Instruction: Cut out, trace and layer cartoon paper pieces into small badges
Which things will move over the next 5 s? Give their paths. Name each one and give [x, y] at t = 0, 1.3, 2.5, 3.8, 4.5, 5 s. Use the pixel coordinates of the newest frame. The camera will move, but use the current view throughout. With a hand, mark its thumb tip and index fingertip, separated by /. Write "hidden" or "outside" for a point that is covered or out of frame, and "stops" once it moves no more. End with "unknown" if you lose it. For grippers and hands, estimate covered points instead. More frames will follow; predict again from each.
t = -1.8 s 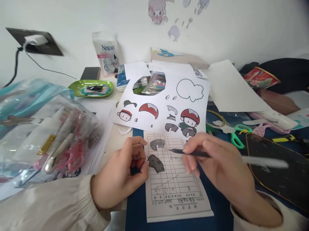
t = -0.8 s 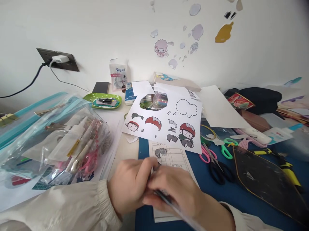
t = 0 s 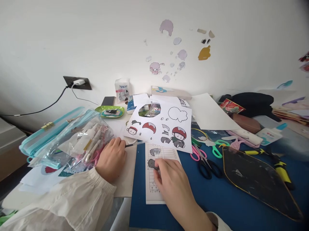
gray oval paper cutout: [153, 164] [174, 164] [165, 162] [164, 161] [153, 143] [152, 141]
clear pen with black grip: [132, 145] [136, 145] [116, 154] stops
green lighter: [196, 142] [196, 142] [196, 142] hidden [171, 135] [166, 140]
left hand: [121, 148]/[125, 154] [131, 147]/[133, 146] [160, 166]/[164, 158] [165, 169]/[160, 157] [153, 149]/[148, 139] [153, 147]/[148, 137]
right hand: [161, 169]/[155, 169] [183, 169]/[178, 162] [178, 164]/[175, 156] unknown

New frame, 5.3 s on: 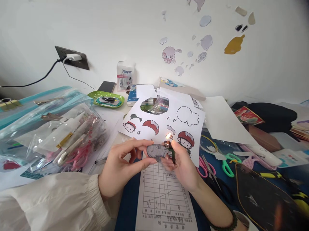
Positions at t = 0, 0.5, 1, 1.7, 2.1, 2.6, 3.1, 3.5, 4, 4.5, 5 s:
gray oval paper cutout: [157, 151] [158, 151] [157, 150] [155, 147] [153, 146] [153, 146] [155, 151] [157, 161] [152, 166] [151, 155] [152, 152]
green lighter: [171, 151] [171, 153] [171, 153] [172, 154] [170, 156] [189, 147] [181, 147] [187, 152] [178, 153] [176, 150] [172, 151]
left hand: [157, 161]/[154, 144] [157, 160]/[156, 143] [156, 159]/[155, 143] [154, 155]/[153, 140] [154, 155]/[151, 141] [155, 155]/[149, 143] [158, 161]/[148, 151] [163, 176]/[150, 159] [154, 156]/[151, 167] [154, 157]/[145, 160] [155, 155]/[147, 158]
right hand: [169, 139]/[167, 159] [167, 141]/[168, 163] [168, 143]/[170, 165] [171, 142]/[171, 166] [167, 146]/[169, 168] [201, 135]/[183, 158] [159, 157]/[175, 155] [161, 165]/[178, 161] [157, 168]/[173, 161] [159, 160]/[173, 160] [156, 157]/[170, 161]

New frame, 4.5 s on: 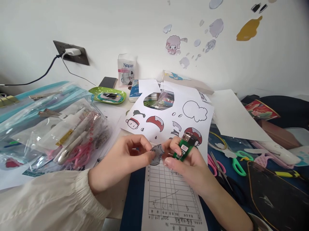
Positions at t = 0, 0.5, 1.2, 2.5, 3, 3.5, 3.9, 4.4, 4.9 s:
gray oval paper cutout: [156, 153] [157, 150] [154, 149] [159, 151] [159, 151] [153, 147] stops
green lighter: [184, 148] [179, 149] [181, 152] [175, 159] [175, 154] [175, 161] [175, 163] [174, 165] [180, 150]
left hand: [159, 155]/[149, 158] [160, 153]/[152, 156] [159, 151]/[150, 151] [162, 151]/[153, 163] [162, 151]/[152, 162] [159, 146]/[152, 153] [158, 146]/[153, 154] [157, 145]/[152, 154] [158, 148]/[150, 149]
right hand: [165, 159]/[180, 158] [161, 155]/[177, 159] [180, 139]/[182, 161] [168, 147]/[177, 167] [171, 143]/[176, 163] [167, 150]/[176, 169] [166, 150]/[175, 169] [164, 154]/[174, 170] [179, 137]/[182, 158]

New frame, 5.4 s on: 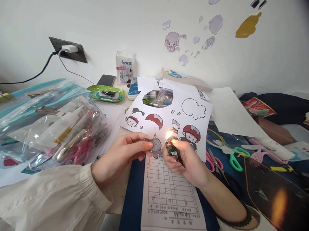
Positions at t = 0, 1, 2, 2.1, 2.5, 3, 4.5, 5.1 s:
gray oval paper cutout: [154, 145] [154, 142] [153, 142] [154, 142] [153, 141] [152, 140] [157, 150] [160, 158]
green lighter: [174, 153] [173, 159] [175, 150] [177, 147] [176, 152] [174, 153] hidden [217, 152]
left hand: [158, 145]/[155, 146] [157, 143]/[153, 146] [156, 144]/[152, 149] [156, 144]/[152, 149] [156, 143]/[151, 147] [156, 143]/[151, 150] [157, 151]/[152, 153] [159, 161]/[153, 161]
right hand: [169, 142]/[175, 161] [164, 148]/[175, 167] [168, 139]/[176, 159] [171, 136]/[177, 157] [171, 140]/[179, 161] [168, 143]/[175, 162] [212, 137]/[217, 143] [175, 153]/[175, 156]

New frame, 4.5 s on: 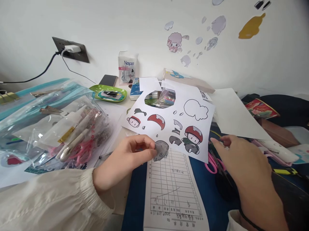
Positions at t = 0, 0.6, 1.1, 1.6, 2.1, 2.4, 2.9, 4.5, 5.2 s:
gray oval paper cutout: [161, 150] [164, 158] [158, 148] [162, 154] [165, 156] [155, 146] [140, 135] [134, 139] [136, 141]
printed mushroom cartoon sheet: [171, 112] [171, 112] [171, 112] [171, 112] [171, 112] [170, 113] [167, 112] [160, 96] hidden
left hand: [160, 152]/[155, 153] [162, 161]/[156, 161] [163, 156]/[158, 155] [155, 156]/[169, 144] [159, 156]/[169, 152] [153, 148]/[155, 144] [142, 140]/[140, 132] [133, 144]/[135, 138] [133, 144]/[135, 139]
right hand: [214, 138]/[219, 144] [178, 154]/[178, 157] [161, 152]/[162, 157] [167, 157]/[171, 160] [169, 157]/[170, 159] [209, 128]/[203, 133] [207, 132]/[205, 135] [195, 96]/[190, 99] unknown

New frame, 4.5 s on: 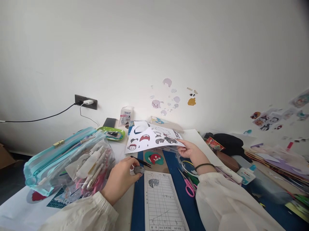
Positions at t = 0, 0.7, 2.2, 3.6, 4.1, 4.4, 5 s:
gray oval paper cutout: [139, 170] [139, 172] [157, 154] [159, 143] [161, 141] [161, 143] [155, 165]
left hand: [137, 173]/[139, 169] [137, 174]/[138, 170] [160, 157]/[156, 154] [162, 146]/[158, 145] [165, 144]/[160, 142] [164, 146]/[160, 144] [156, 169]/[155, 163]

